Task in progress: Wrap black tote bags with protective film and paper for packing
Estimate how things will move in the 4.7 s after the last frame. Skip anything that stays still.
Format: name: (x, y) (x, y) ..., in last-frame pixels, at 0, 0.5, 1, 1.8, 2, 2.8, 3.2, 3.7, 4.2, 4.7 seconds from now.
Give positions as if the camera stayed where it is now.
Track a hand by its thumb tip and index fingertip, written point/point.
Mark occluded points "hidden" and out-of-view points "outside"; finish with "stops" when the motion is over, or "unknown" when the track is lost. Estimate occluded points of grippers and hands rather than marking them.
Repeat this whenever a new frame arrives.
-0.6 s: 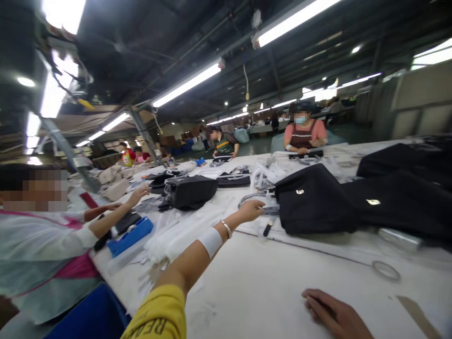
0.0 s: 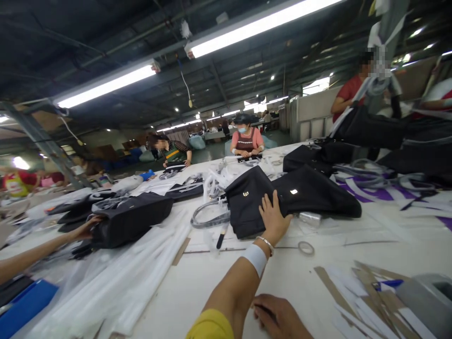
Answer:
black tote bag: (253, 202) (258, 200) (252, 257) (249, 258) (245, 258) outside outside outside outside outside
left hand: (292, 216)/(274, 192) (238, 199)/(237, 185) (187, 331)/(176, 305) (206, 312)/(184, 289) (208, 314)/(181, 290) outside outside outside outside unknown
right hand: (256, 309)/(253, 317) (269, 280)/(260, 272) (281, 268)/(278, 264) (276, 274)/(277, 263) (272, 276)/(273, 264) unknown

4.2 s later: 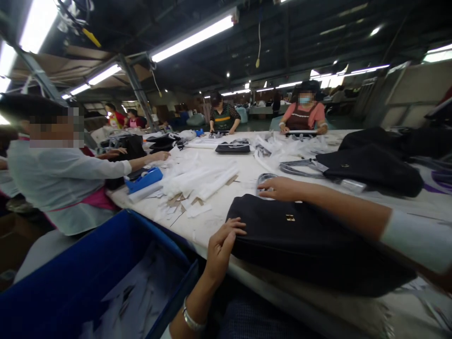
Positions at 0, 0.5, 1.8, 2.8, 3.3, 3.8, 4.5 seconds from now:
black tote bag: (304, 240) (295, 233) (295, 234) (291, 233) (268, 208) (299, 238) (289, 233)
right hand: (261, 195)/(258, 192) (244, 194)/(253, 200) (258, 163)/(262, 171) (245, 202)/(251, 209) unknown

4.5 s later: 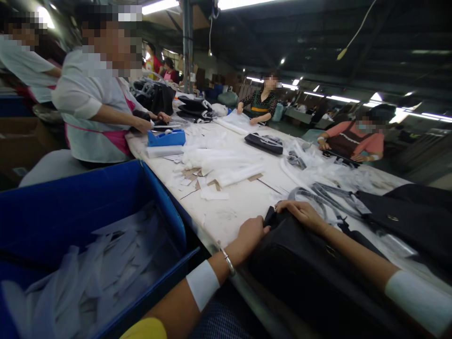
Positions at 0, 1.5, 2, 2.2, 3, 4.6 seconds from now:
black tote bag: (321, 273) (319, 267) (338, 284) (339, 291) (351, 285) (312, 261)
left hand: (271, 228)/(264, 222) (288, 251)/(271, 226) (302, 250)/(289, 217) (324, 279)/(301, 251) (310, 263)/(295, 246) outside
right hand: (286, 205)/(281, 215) (270, 207)/(282, 216) (269, 209)/(273, 213) (268, 209)/(270, 211) outside (312, 246)/(292, 236)

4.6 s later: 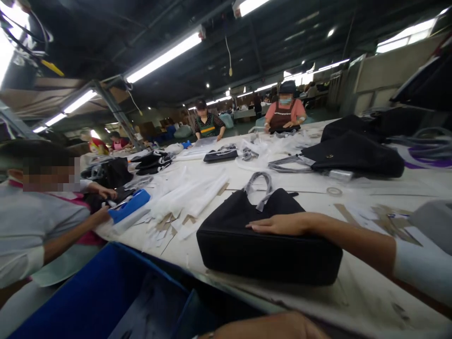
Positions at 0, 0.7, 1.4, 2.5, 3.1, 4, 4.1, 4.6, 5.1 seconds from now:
black tote bag: (267, 237) (260, 231) (262, 234) (262, 237) (259, 227) (246, 224) (248, 224) (260, 231) (273, 239)
left hand: (332, 338)/outside (210, 229)/(209, 215) unknown
right hand: (257, 226)/(251, 226) (324, 258)/(327, 220) (311, 242)/(316, 241) unknown

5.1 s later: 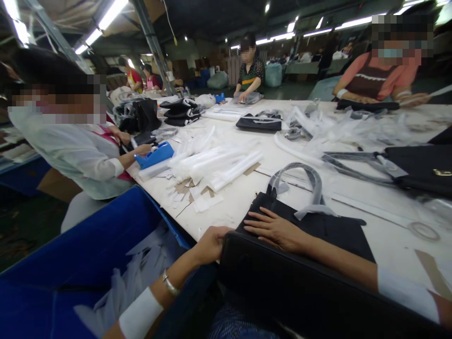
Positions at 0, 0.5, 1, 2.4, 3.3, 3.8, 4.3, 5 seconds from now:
black tote bag: (311, 268) (300, 270) (292, 264) (283, 256) (282, 268) (293, 259) (301, 266) (303, 266)
left hand: (236, 240)/(240, 236) (236, 239)/(231, 231) (222, 223)/(222, 219) (223, 219)/(218, 215) (215, 217)/(217, 216) (223, 221)/(222, 221) (230, 227)/(230, 233) (262, 231)/(262, 216)
right hand: (261, 239)/(245, 228) (294, 229)/(281, 223) outside/(430, 330) outside/(364, 313) outside/(425, 334) (407, 324)/(376, 290) (381, 302)/(394, 267) (370, 274)/(370, 265)

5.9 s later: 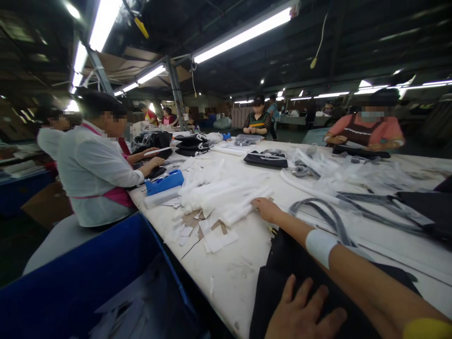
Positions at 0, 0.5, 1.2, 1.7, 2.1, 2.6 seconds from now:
black tote bag: (332, 297) (336, 294) outside outside outside outside
white foam wrapping strip: hidden hidden (326, 281) (412, 284) (414, 292) (434, 306)
left hand: outside/(348, 312) outside/(346, 310) outside/(345, 314) (293, 281)/(290, 262) (286, 279)/(281, 255) (286, 273)/(272, 269)
right hand: (260, 208)/(252, 205) (270, 181)/(273, 182) (351, 290)/(332, 284) (358, 325)/(356, 330) (351, 326)/(351, 323) (371, 323)/(353, 308)

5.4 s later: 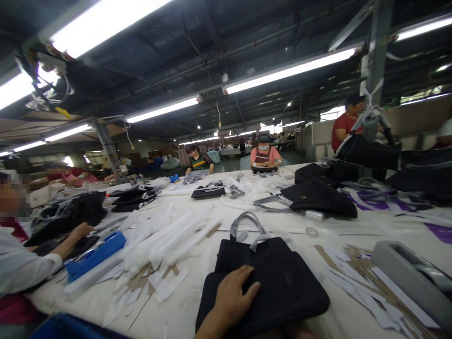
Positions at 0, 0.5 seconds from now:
black tote bag: (263, 281) (247, 254)
left hand: (256, 285)/(252, 269) (241, 256)/(252, 246)
right hand: (262, 304)/(258, 290) (252, 253)/(245, 226)

